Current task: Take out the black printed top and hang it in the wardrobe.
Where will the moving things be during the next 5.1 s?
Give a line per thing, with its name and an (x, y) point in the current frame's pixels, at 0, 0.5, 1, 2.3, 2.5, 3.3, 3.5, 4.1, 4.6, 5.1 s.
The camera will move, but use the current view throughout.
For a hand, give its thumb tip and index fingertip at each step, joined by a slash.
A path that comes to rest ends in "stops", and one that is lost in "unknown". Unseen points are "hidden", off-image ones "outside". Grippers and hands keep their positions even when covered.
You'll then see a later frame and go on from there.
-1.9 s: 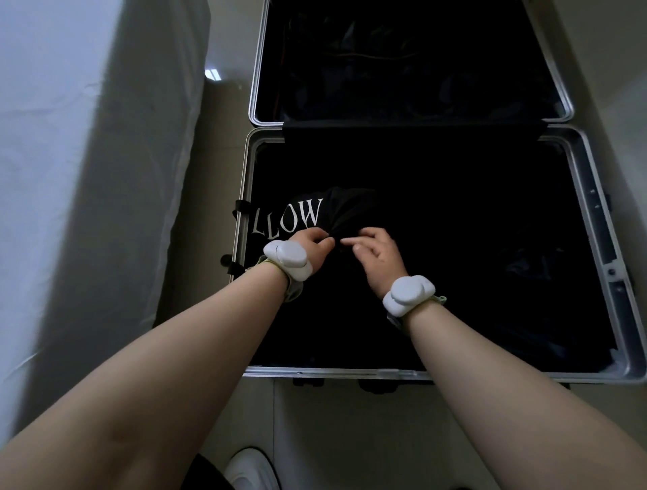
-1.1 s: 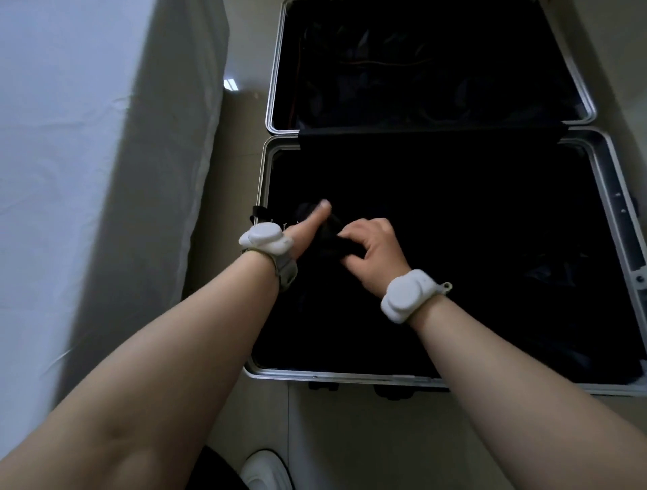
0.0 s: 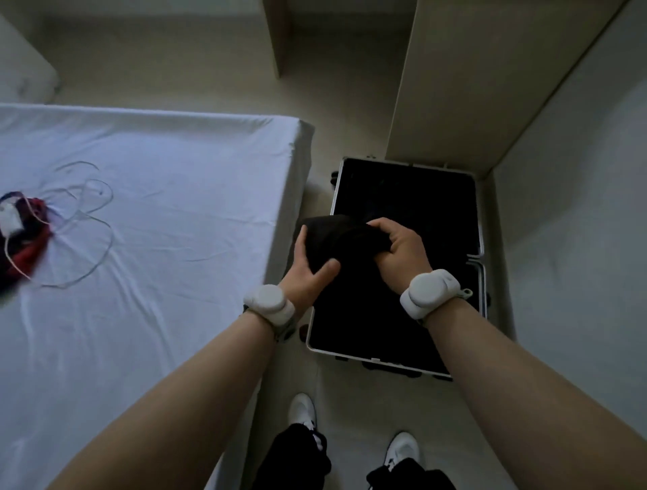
black printed top: (346, 258) (295, 301) outside hidden hidden hidden hidden hidden hidden hidden
left hand: (349, 258)/(305, 226) (215, 190)/(221, 201) unknown
right hand: (373, 250)/(358, 235) (314, 186)/(333, 142) outside unknown

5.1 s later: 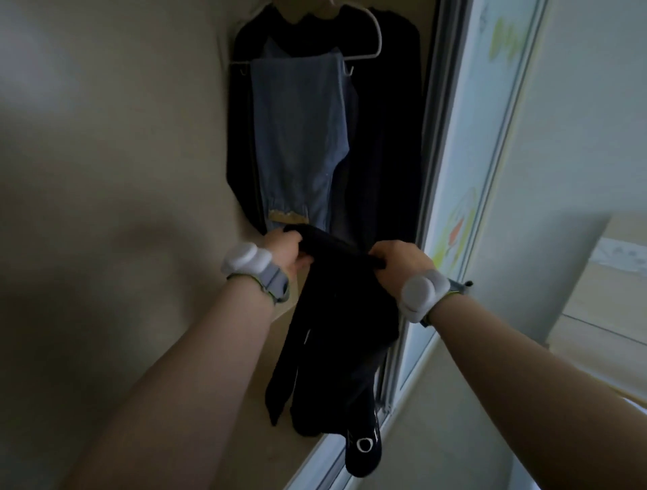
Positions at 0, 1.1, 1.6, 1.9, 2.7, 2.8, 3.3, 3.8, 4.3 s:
black printed top: (339, 338) (269, 272) (181, 258) (144, 274) (119, 268) (128, 268) (181, 253) (242, 278) (280, 331)
white clothes hanger: hidden hidden hidden outside outside outside outside (151, 100) (232, 207)
left hand: (300, 239)/(305, 234) (194, 167)/(211, 174) (85, 104)/(106, 113) (3, 93)/(18, 99) outside outside/(10, 90) (77, 102)/(100, 108) (162, 107)/(176, 130) (247, 217)/(247, 223)
right hand: (375, 263)/(366, 264) (264, 179)/(264, 174) (138, 37)/(129, 60) outside outside outside (146, 25)/(143, 40) (225, 184)/(226, 195) (218, 188)/(212, 174)

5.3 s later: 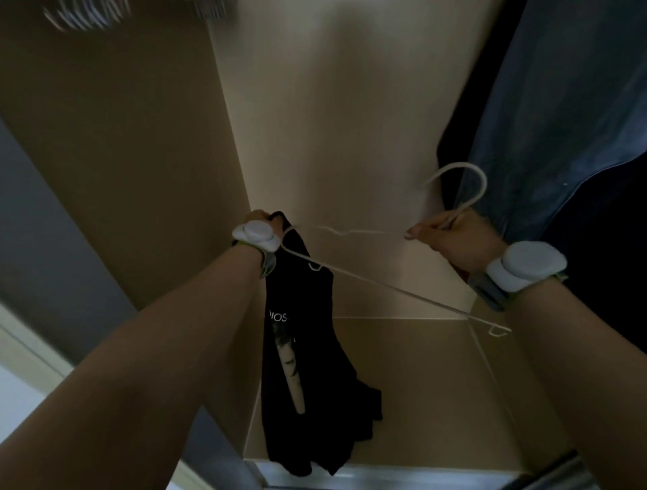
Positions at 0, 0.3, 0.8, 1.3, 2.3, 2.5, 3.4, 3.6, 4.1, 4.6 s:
black printed top: (305, 359) (316, 343) (341, 305) (322, 322) (333, 300) (335, 303) (346, 307) (350, 311) (351, 308) (346, 312)
white clothes hanger: (414, 258) (405, 253) (387, 230) (379, 202) (347, 183) (355, 210) (345, 181) (377, 188) (342, 172) (353, 183)
left hand: (284, 217)/(280, 236) (308, 201)/(304, 210) (366, 197)/(356, 173) (352, 179)/(342, 175) (316, 173)/(314, 179) (321, 196)/(315, 201) (313, 178)/(320, 179) (337, 186)/(340, 190) (310, 170)/(316, 173) (322, 182)/(327, 186)
right hand: (409, 224)/(404, 222) (393, 224)/(390, 231) (384, 213)/(389, 227) (393, 234)/(393, 237) (462, 269)/(456, 266) (460, 240)/(441, 237) (475, 178)/(475, 202) (417, 171)/(423, 192) (488, 188)/(482, 197) (429, 186)/(435, 205)

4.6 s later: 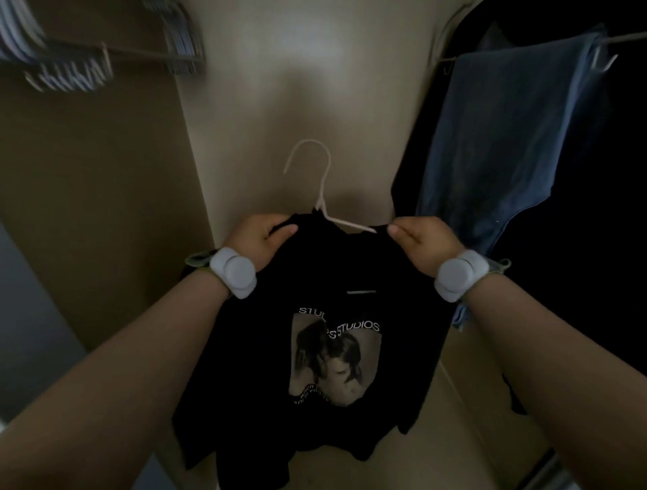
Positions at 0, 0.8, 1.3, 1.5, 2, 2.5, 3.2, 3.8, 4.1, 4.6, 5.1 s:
black printed top: (321, 349) (326, 336) (339, 303) (348, 304) (359, 291) (387, 267) (484, 82) (540, 128) (573, 103) stops
white clothes hanger: (321, 224) (321, 191) (343, 148) (345, 146) (343, 121) (390, 97) outside outside outside outside hidden
left hand: (292, 225)/(297, 228) (268, 199)/(268, 206) (308, 148)/(316, 138) (357, 131)/(344, 145) (345, 101)/(336, 126) (405, 69)/(385, 102) outside (464, 10)/outside (440, 23)/outside (273, 36)/(266, 6) outside
right hand: (389, 226)/(395, 243) (413, 215)/(419, 230) (462, 170)/(460, 200) (466, 162)/(459, 191) (514, 188)/(506, 194) (502, 153)/(490, 162) outside outside outside (332, 41)/(333, 3) (38, 101)/(37, 52)

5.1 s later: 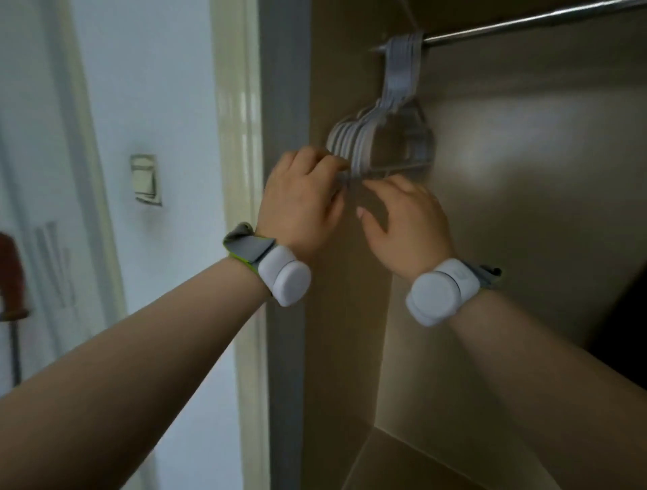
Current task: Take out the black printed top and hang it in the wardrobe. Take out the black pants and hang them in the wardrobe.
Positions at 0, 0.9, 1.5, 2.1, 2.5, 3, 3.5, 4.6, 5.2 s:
left hand: (337, 190)/(335, 171) outside outside outside outside outside unknown
right hand: (361, 207)/(365, 182) outside outside outside outside outside outside unknown

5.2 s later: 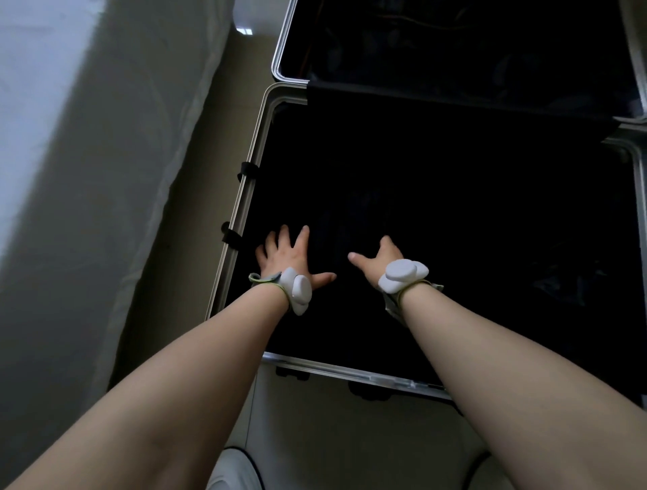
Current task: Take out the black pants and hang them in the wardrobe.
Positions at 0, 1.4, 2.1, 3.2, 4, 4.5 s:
black pants: (329, 268) (342, 96) hidden hidden hidden hidden
left hand: (333, 275)/(304, 223) (288, 36)/(294, 33) unknown
right hand: (352, 251)/(385, 231) (416, 36)/(401, 93) unknown

